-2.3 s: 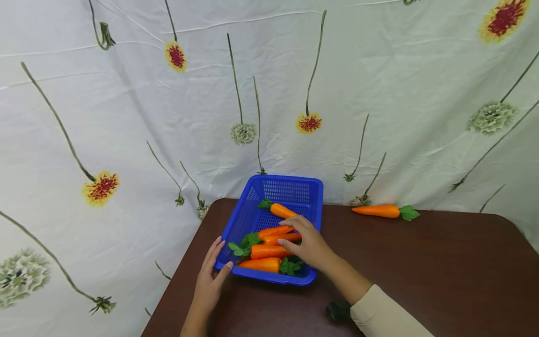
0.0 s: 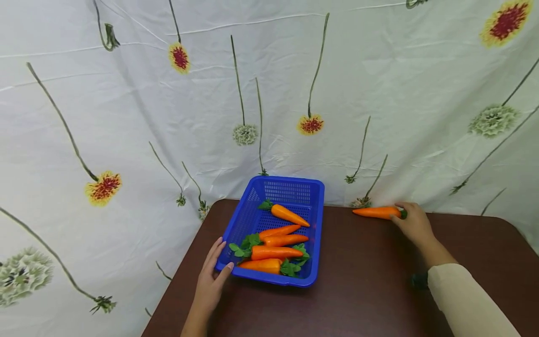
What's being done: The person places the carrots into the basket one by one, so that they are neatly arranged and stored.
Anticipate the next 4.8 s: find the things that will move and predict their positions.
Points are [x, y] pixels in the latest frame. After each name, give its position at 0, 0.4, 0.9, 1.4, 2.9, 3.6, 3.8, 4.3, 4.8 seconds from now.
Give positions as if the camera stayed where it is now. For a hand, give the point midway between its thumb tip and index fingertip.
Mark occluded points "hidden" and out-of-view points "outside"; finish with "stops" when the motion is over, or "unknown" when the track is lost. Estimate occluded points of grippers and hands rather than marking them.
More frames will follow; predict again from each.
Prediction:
orange toy carrot with green leaves: [384, 213] [384, 213] [383, 215] [386, 214] [360, 217] [336, 219] [329, 220] [304, 228] [282, 233]
right hand: [381, 210] [383, 213] [382, 217] [383, 218] [359, 221] [335, 224] [328, 225] [305, 231] [282, 235]

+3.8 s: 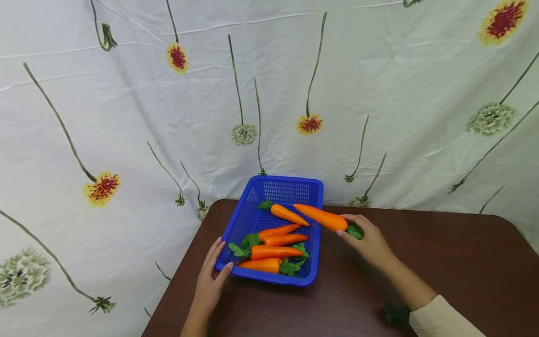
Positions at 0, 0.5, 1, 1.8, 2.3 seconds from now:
orange toy carrot with green leaves: [328, 219] [303, 228] [281, 233] [267, 240] [267, 242]
right hand: [327, 224] [304, 230] [281, 234] [267, 240] [268, 242]

